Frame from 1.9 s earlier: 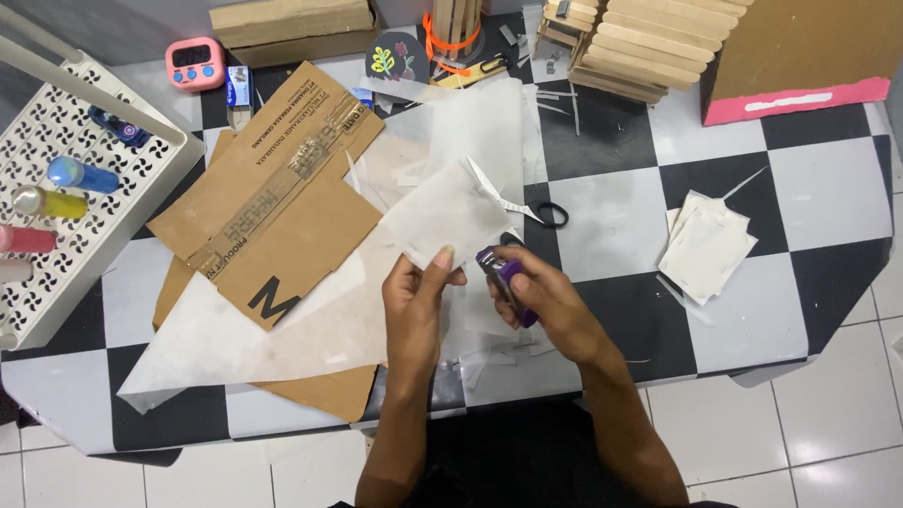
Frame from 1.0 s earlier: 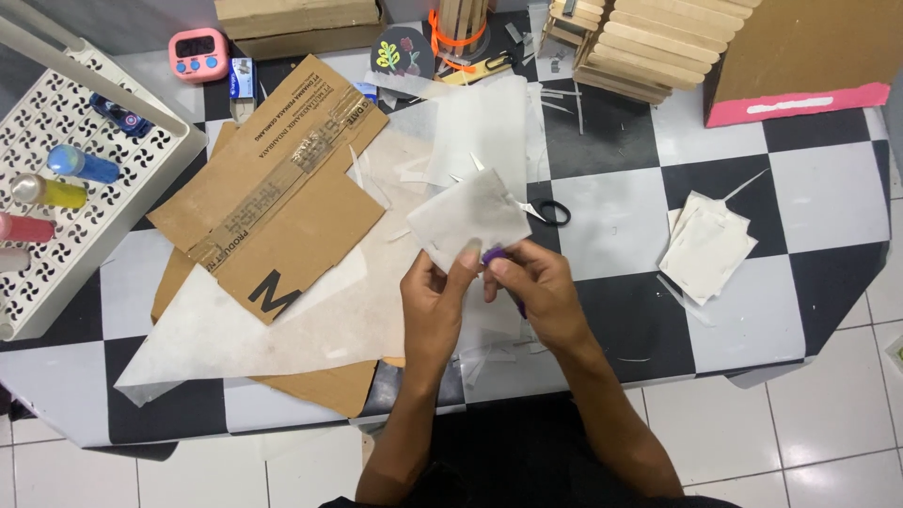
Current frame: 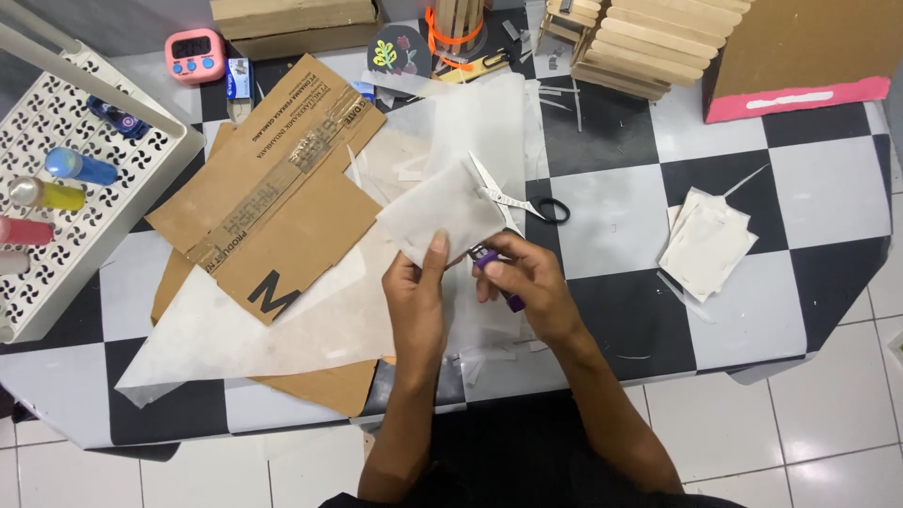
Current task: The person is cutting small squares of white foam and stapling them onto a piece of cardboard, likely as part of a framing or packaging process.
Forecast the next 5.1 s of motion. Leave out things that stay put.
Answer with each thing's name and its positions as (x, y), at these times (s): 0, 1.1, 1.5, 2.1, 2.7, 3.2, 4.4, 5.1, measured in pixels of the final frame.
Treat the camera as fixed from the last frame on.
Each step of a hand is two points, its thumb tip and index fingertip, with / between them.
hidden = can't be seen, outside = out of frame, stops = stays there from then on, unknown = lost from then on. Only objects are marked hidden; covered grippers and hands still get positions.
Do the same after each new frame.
white foam square: (440, 217) (438, 215) (436, 216) (453, 216) (452, 220) (458, 222) (430, 218) (450, 219)
purple stapler: (498, 278) (505, 287) (510, 281) (506, 284) (510, 285) (507, 284) (524, 282) (528, 260)
left hand: (439, 243)/(447, 241) (464, 246)/(458, 254) (466, 242)/(458, 263) (471, 247)/(462, 278) (465, 251)/(467, 272) (474, 246)/(475, 274) (456, 246)/(450, 246) (483, 246)/(483, 240)
right hand: (487, 267)/(470, 253) (506, 262)/(474, 253) (509, 252)/(480, 244) (492, 258)/(477, 264) (496, 253)/(478, 268) (491, 253)/(482, 273) (529, 235)/(488, 256) (491, 252)/(498, 229)

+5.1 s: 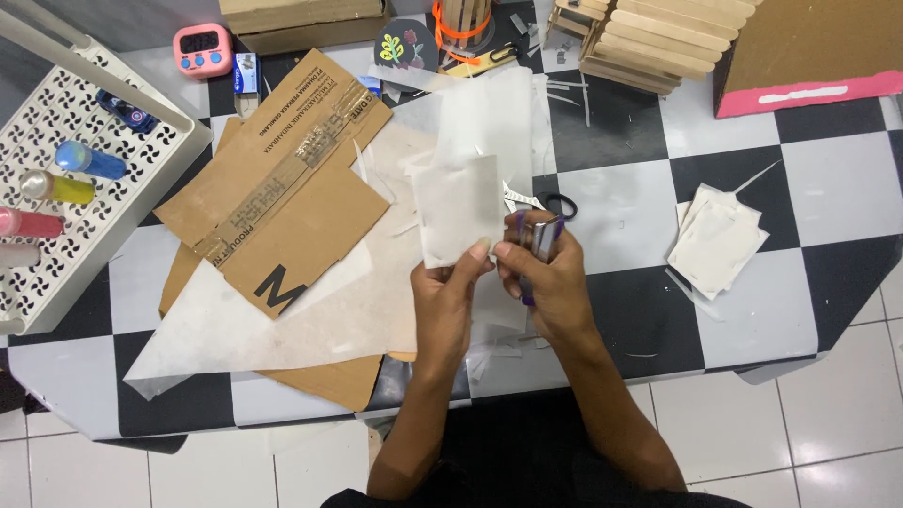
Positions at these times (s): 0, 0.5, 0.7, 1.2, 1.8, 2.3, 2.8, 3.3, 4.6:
white foam square: (457, 212) (463, 212) (468, 213) (474, 207) (473, 212) (460, 207) (483, 215) (465, 216) (480, 213)
purple stapler: (536, 254) (518, 280) (519, 281) (516, 267) (515, 268) (526, 255) (543, 258) (511, 277) (512, 278)
left hand: (490, 239)/(491, 233) (485, 244)/(486, 259) (489, 245)/(490, 264) (502, 240)/(501, 251) (509, 240)/(508, 251) (466, 240)/(476, 241) (489, 248)/(483, 239) (475, 246)/(466, 246) (487, 241)/(497, 251)
right hand: (498, 246)/(506, 223) (510, 251)/(487, 249) (505, 253)/(487, 252) (498, 247)/(488, 249) (492, 246)/(488, 257) (529, 229)/(509, 220) (504, 241)/(533, 215) (511, 258)/(481, 228) (495, 259)/(488, 250)

